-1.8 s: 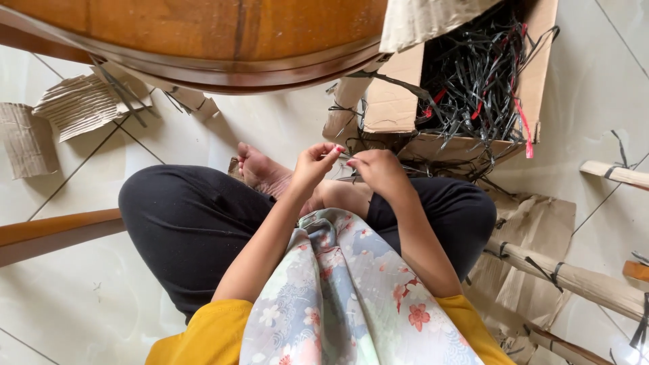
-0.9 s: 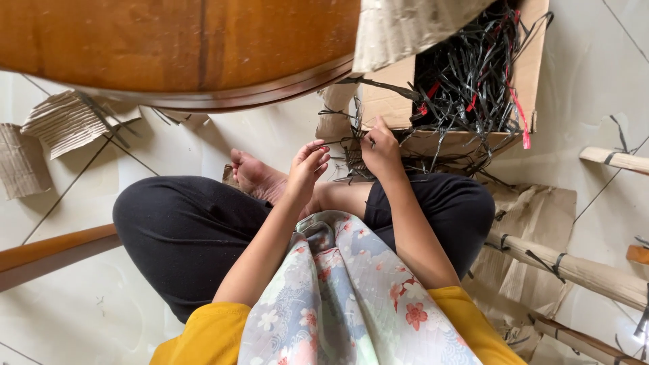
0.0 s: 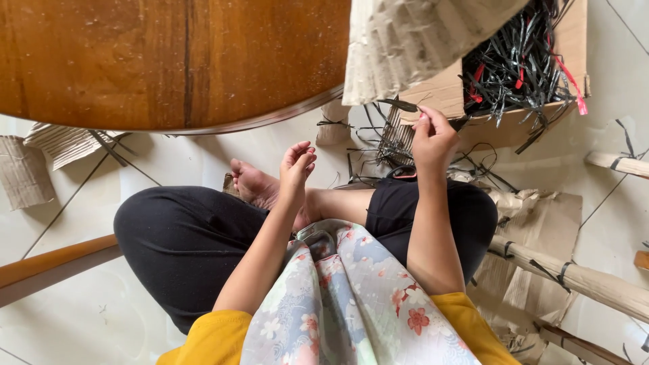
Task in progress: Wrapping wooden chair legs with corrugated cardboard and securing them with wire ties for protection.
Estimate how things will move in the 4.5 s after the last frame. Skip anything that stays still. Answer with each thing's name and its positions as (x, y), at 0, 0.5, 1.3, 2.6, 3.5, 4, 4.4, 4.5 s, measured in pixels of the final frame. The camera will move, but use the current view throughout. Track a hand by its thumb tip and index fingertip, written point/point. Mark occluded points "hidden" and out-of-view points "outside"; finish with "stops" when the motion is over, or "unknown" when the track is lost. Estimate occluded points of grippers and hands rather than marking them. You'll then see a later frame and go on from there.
short black tie: (360, 132) (339, 123) (333, 121) (347, 148) (340, 155) (337, 151) stops
left hand: (311, 156)/(308, 144) (294, 138)/(284, 122) (312, 138)/(317, 127) (343, 165)/(340, 166) (333, 159)/(333, 150) (332, 157)/(336, 143) (325, 154)/(328, 150) (320, 151)/(324, 149)
right hand: (425, 115)/(419, 108) (381, 105)/(380, 107) (353, 109)/(353, 115) (352, 156)/(349, 154) (339, 163)/(339, 159) (341, 154)/(337, 153) (338, 158)/(337, 152) (340, 160)/(339, 155)

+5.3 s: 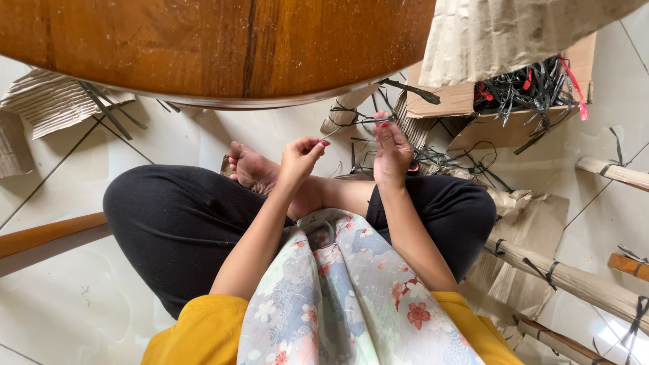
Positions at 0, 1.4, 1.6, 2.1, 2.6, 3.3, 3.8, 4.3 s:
short black tie: (350, 125) (338, 122) (340, 121) (339, 123) (342, 126) (334, 146) (337, 140) (339, 130)
left hand: (325, 143)/(326, 142) (321, 116)/(324, 129) (328, 118)/(325, 127) (332, 123)/(329, 122) (333, 123)/(333, 120) (339, 126)/(335, 124) (343, 134)/(338, 125) (341, 132)/(338, 125)
right hand: (383, 123)/(386, 114) (351, 129)/(341, 127) (353, 131)/(342, 128) (352, 129)/(343, 126) (349, 132)/(350, 132) (335, 144)/(334, 145) (336, 141)/(347, 139) (338, 137)/(339, 128)

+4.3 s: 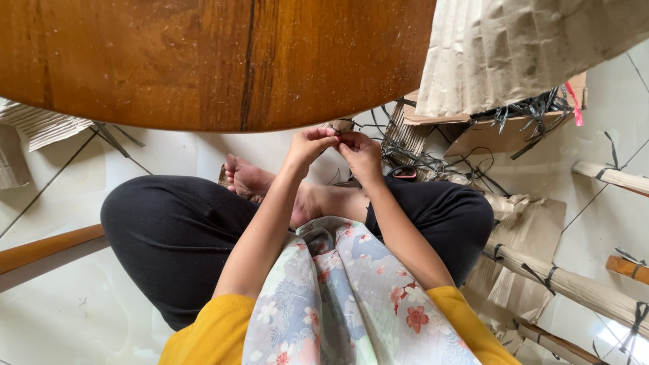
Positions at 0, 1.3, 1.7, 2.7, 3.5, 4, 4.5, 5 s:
long black tie: hidden hidden hidden hidden (407, 155) (407, 155) (444, 151) (396, 154)
left hand: (340, 139)/(336, 132) (337, 138)/(334, 136) (334, 136)/(336, 130) (334, 137)/(333, 134) (325, 130)/(325, 130) (358, 167)/(360, 160) (417, 155)/(425, 139) (388, 177)/(391, 179)
right hand: (337, 144)/(338, 135) (340, 133)/(348, 125) (342, 135)/(350, 122) (344, 133)/(349, 128) (360, 135)/(357, 135) (405, 162)/(410, 141) (446, 132)/(438, 147) (402, 153)/(413, 150)

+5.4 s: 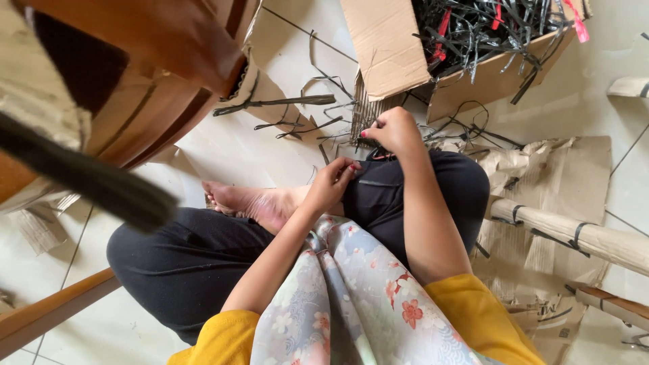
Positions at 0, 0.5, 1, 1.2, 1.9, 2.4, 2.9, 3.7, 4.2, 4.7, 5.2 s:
round wooden chair partly wrapped in cardboard: (112, 81) (112, 81) (112, 81) (112, 81) (112, 81) (112, 81) (112, 81) (112, 81) outside outside outside
long black tie: (365, 140) (344, 161) (302, 192) (278, 208) (290, 96) hidden hidden (267, 174) (219, 180) (250, 171) (271, 165)
long corrugated cardboard strip: hidden hidden hidden hidden outside outside outside outside outside outside (200, 145)
left hand: (352, 169)/(359, 167) (347, 147)/(357, 139) (253, 180)/(262, 193) (243, 184)/(254, 198) (229, 191)/(201, 172) (205, 200)/(122, 198) (218, 214)/(118, 205) (150, 236)/(63, 224) (77, 216)/outside (4, 206)/outside (260, 231)/(223, 210)
right hand: (366, 136)/(372, 135) (345, 177)/(353, 175) (307, 162)/(320, 175) (286, 166)/(306, 187) (258, 99)/(276, 66) (271, 112)/(291, 86) (263, 132)/(286, 106) (243, 174)/(259, 148) (197, 174)/(217, 165) (144, 192)/(169, 184) (280, 142)/(268, 119)

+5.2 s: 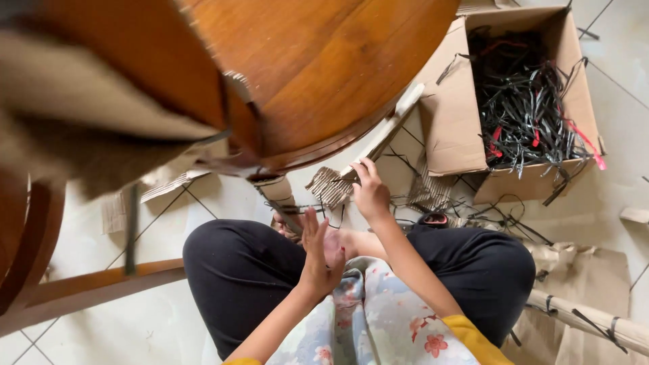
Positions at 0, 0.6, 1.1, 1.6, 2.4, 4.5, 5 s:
round wooden chair partly wrapped in cardboard: (304, 66) (304, 66) (304, 66) (305, 34) (302, 50) (319, 107) (340, 131)
long black tie: (345, 203) (322, 185) (422, 229) (443, 180) (425, 204) (426, 215) (432, 241)
long corrugated cardboard strip: (360, 157) (381, 153) (431, 198) (449, 119) (452, 171) (398, 198) (393, 239)
left hand: (343, 247)/(327, 218) (346, 234)/(327, 207) (326, 228)/(271, 212) (323, 216)/(279, 191) (305, 211)/(256, 192) (362, 301)/(372, 252) outside/(406, 338)
right hand: (355, 187)/(352, 167) (353, 169)/(346, 165) (418, 128)/(397, 129) (431, 47)/(414, 54) (424, 99)/(416, 106) (370, 141)/(390, 158) (360, 178)/(378, 191)

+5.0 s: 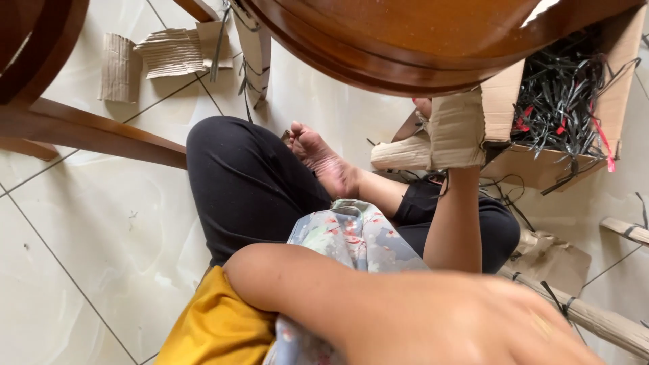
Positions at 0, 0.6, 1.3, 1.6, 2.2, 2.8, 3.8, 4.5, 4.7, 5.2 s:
round wooden chair partly wrapped in cardboard: (406, 28) (393, 3) outside outside outside outside outside stops
long black tie: (444, 185) (435, 184) (431, 191) (422, 192) (387, 170) (370, 133) hidden (439, 153) (442, 139) (446, 120)
long corrugated cardboard strip: (443, 137) (435, 137) (424, 143) (403, 138) (356, 119) (357, 121) (423, 166) (408, 124) (402, 120) (394, 93)
left hand: (435, 258)/(464, 198) (404, 143)/(362, 87) (390, 110)/(365, 43) (383, 96)/(355, 21) (339, 36)/outside (343, 72)/outside (399, 159)/(406, 129) (382, 119)/(380, 91) (391, 135)/(387, 86) (377, 111)/(357, 62)
right hand: (393, 106)/(407, 123) (418, 126)/(424, 136) (427, 113)/(431, 117) (409, 100)/(428, 110) (358, 65)/(377, 79) (349, 63)/(377, 75) (423, 125)/(413, 111) (411, 142)/(422, 123) (407, 129)/(417, 116) (418, 101)/(442, 94)

